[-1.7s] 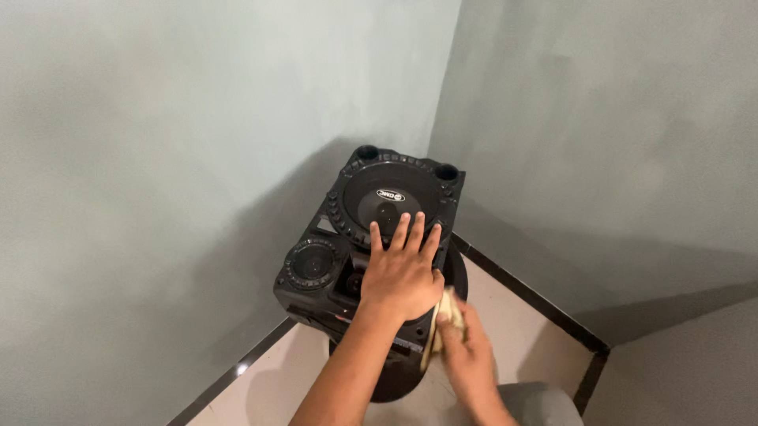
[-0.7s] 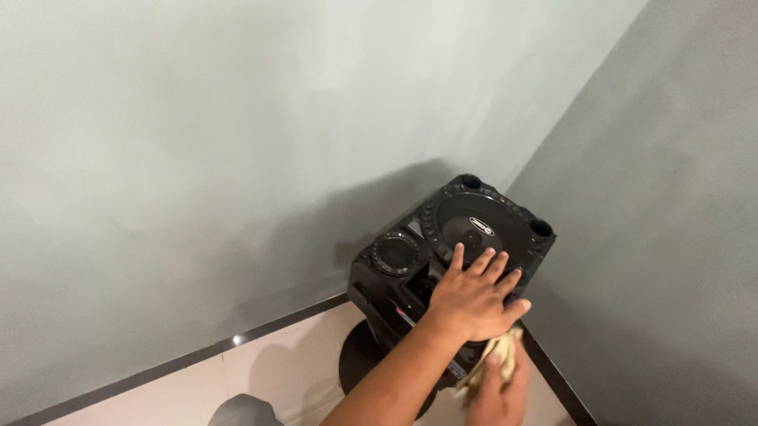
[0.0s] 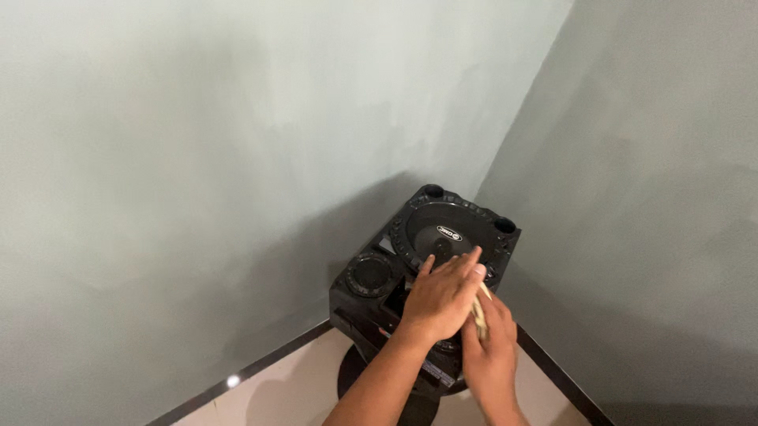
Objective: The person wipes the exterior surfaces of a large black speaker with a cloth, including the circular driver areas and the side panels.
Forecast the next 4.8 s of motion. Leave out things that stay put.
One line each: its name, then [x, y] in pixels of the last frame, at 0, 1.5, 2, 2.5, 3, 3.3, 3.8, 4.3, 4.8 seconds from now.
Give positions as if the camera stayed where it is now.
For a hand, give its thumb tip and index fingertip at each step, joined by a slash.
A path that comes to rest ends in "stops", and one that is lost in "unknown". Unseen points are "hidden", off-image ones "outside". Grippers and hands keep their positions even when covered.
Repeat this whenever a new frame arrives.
pale yellow cloth: [476, 305] [421, 271] [438, 293] [428, 319] [387, 302] [369, 277] [419, 331] [431, 310] [360, 260]
left hand: [479, 269]/[473, 250] [420, 268]/[427, 239] [442, 298]/[426, 286] [439, 303]/[419, 293] [395, 286]/[372, 283] [378, 262]/[340, 259] [440, 325]/[427, 310] [442, 303]/[428, 291] [365, 247]/[354, 238]
right hand: [466, 317]/[478, 289] [436, 250]/[440, 229] [438, 249]/[438, 232] [435, 252]/[440, 233] [431, 250]/[436, 232] [432, 249]/[438, 231] [436, 246]/[440, 228] [439, 245]/[446, 227] [441, 244]/[450, 226]

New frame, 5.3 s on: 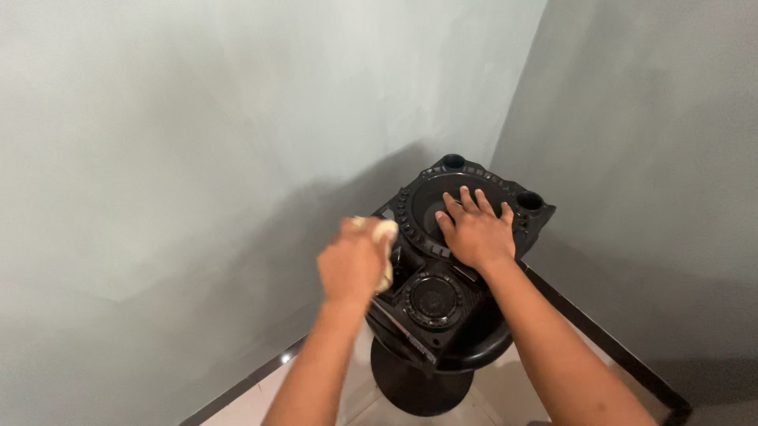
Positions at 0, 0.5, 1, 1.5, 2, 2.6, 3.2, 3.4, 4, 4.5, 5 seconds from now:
large black speaker: [439, 252] [437, 256] [433, 258] [436, 260] [440, 262] [446, 270] stops
pale yellow cloth: [381, 248] [391, 277] [335, 271] [388, 279] [377, 275] [436, 344] [444, 356] [372, 278] [360, 260] [362, 275] [368, 290]
left hand: [390, 232]/[371, 229] [395, 257]/[376, 260] [341, 250]/[330, 249] [397, 270]/[386, 253] [378, 255]/[363, 254] [445, 330]/[425, 309] [425, 328]/[411, 318] [357, 267]/[350, 263] [347, 251]/[343, 249] [342, 257]/[346, 258] [350, 267]/[356, 273]
right hand: [442, 216]/[449, 195] [441, 218]/[445, 196] [435, 220]/[441, 198] [432, 226]/[434, 202] [431, 232]/[429, 205] [415, 251]/[413, 220] [408, 248]/[413, 218] stops

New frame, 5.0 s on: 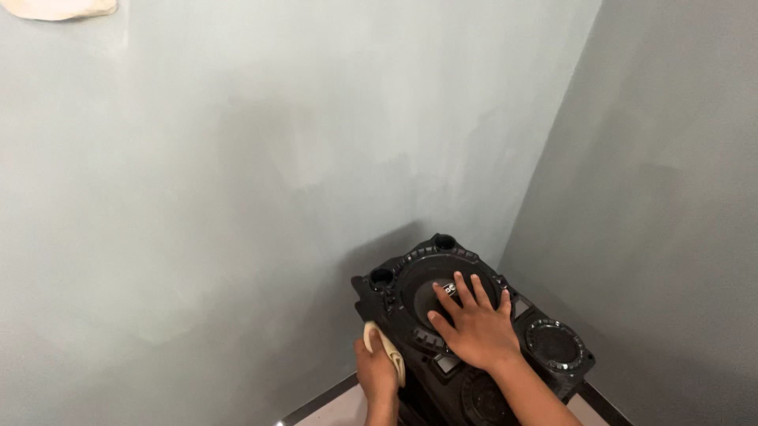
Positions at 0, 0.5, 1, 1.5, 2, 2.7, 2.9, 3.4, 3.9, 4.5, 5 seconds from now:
large black speaker: [471, 333] [470, 338] [470, 342] [469, 337] [468, 337] [459, 322] [457, 317] [467, 315] [477, 311] [482, 311] [475, 311]
pale yellow cloth: [385, 350] [386, 359] [403, 371] [411, 392] [405, 421] [383, 381] [442, 406] [418, 388] [386, 335] [391, 325] [373, 324]
left hand: [369, 325]/[373, 332] [374, 336]/[372, 342] [389, 346]/[390, 348] [403, 365]/[400, 365] [395, 369]/[396, 375] [370, 364]/[360, 366] [419, 376]/[404, 371] [406, 369]/[401, 362] [377, 317]/[375, 317] [384, 309]/[376, 306] [357, 305]/[358, 301]
right hand: [433, 314]/[439, 287] [432, 314]/[440, 284] [431, 312]/[444, 281] [432, 300]/[449, 275] [426, 316]/[445, 283] [446, 305]/[462, 267] [443, 295]/[466, 262] [450, 289]/[467, 264] [450, 292]/[473, 265] [454, 288]/[479, 266] [451, 292]/[472, 265]

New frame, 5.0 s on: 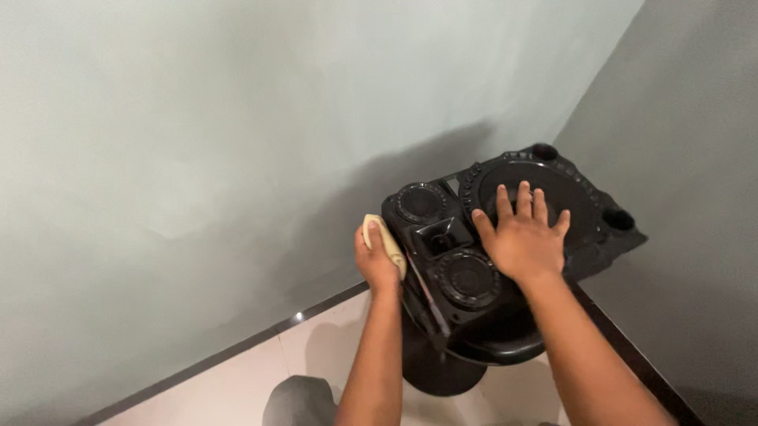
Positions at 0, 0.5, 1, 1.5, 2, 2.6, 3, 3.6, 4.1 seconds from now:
large black speaker: [503, 237] [514, 240] [527, 244] [536, 251] [534, 245] [517, 242] [524, 230] [532, 236] [544, 256]
pale yellow cloth: [386, 245] [404, 303] [420, 314] [481, 279] [420, 207] [438, 226] [464, 308] [455, 304] [490, 221]
left hand: [369, 223]/[370, 220] [395, 285]/[404, 282] [420, 293]/[391, 283] [475, 263]/[449, 248] [415, 187]/[400, 184] [431, 213]/[415, 201] [456, 293]/[442, 273] [450, 292]/[440, 273] [483, 211]/[445, 172]
right hand: [479, 214]/[506, 185] [484, 206]/[513, 186] [474, 214]/[512, 192] [496, 230]/[509, 185] [491, 232]/[511, 191] [486, 236]/[506, 195] [485, 227]/[510, 190] [485, 221]/[515, 188] [601, 198]/[573, 187]

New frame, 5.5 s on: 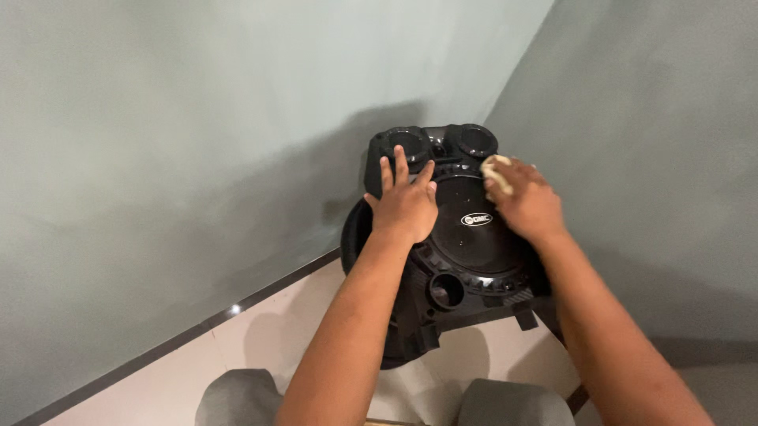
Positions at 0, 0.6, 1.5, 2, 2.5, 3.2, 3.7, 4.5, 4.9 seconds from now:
pale yellow cloth: [497, 174] [480, 161] [457, 241] [451, 231] [482, 196] [463, 199] [499, 192] [462, 174] [493, 188]
left hand: [432, 186]/[431, 164] [431, 184]/[429, 164] [427, 185]/[424, 165] [431, 188]/[424, 166] [433, 186]/[425, 165] [431, 187]/[426, 164] [431, 189]/[427, 169] [411, 188]/[399, 155] [408, 186]/[399, 157]
right hand: [488, 186]/[493, 165] [472, 169]/[476, 150] [451, 264]/[442, 238] [442, 257]/[438, 227] [465, 212]/[469, 187] [446, 219]/[449, 191] [484, 199]/[487, 178] [440, 183]/[440, 166] [482, 202]/[483, 183]

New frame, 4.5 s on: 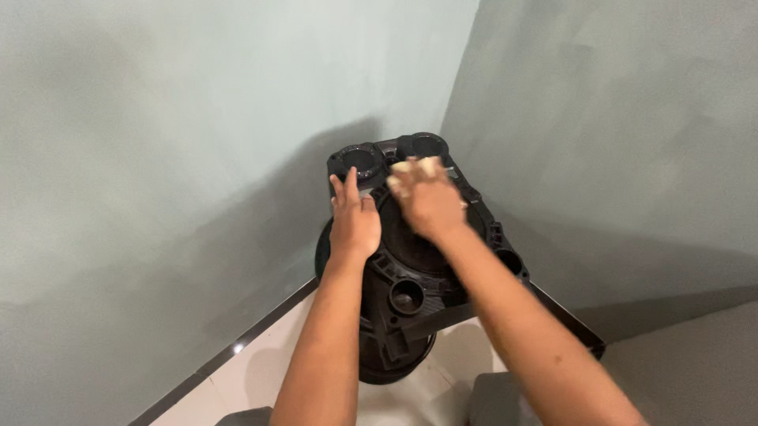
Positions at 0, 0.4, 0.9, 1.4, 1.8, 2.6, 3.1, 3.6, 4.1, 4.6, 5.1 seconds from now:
large black speaker: [418, 233] [417, 234] [417, 238] [405, 234] [406, 232] [406, 241] [404, 239] [404, 238] [408, 242] [400, 240] [397, 240]
pale yellow cloth: [415, 174] [445, 183] [434, 248] [439, 240] [437, 222] [430, 251] [433, 252] [446, 241] [452, 229] [440, 227] [422, 242]
left hand: [366, 196]/[351, 167] [363, 195]/[352, 169] [375, 198]/[370, 167] [404, 209]/[384, 180] [403, 212]/[381, 182] [397, 223]/[377, 194] [391, 222]/[372, 196] [384, 219]/[374, 194] [381, 222]/[378, 198] [378, 224]/[376, 200] [373, 219]/[374, 196]
right hand: [394, 186]/[393, 170] [436, 198]/[435, 179] [427, 271]/[421, 242] [426, 259]/[429, 226] [425, 245]/[429, 210] [417, 278]/[419, 237] [426, 254]/[425, 227] [436, 252]/[444, 223] [442, 240]/[451, 211] [429, 241]/[437, 209] [416, 260]/[416, 223]

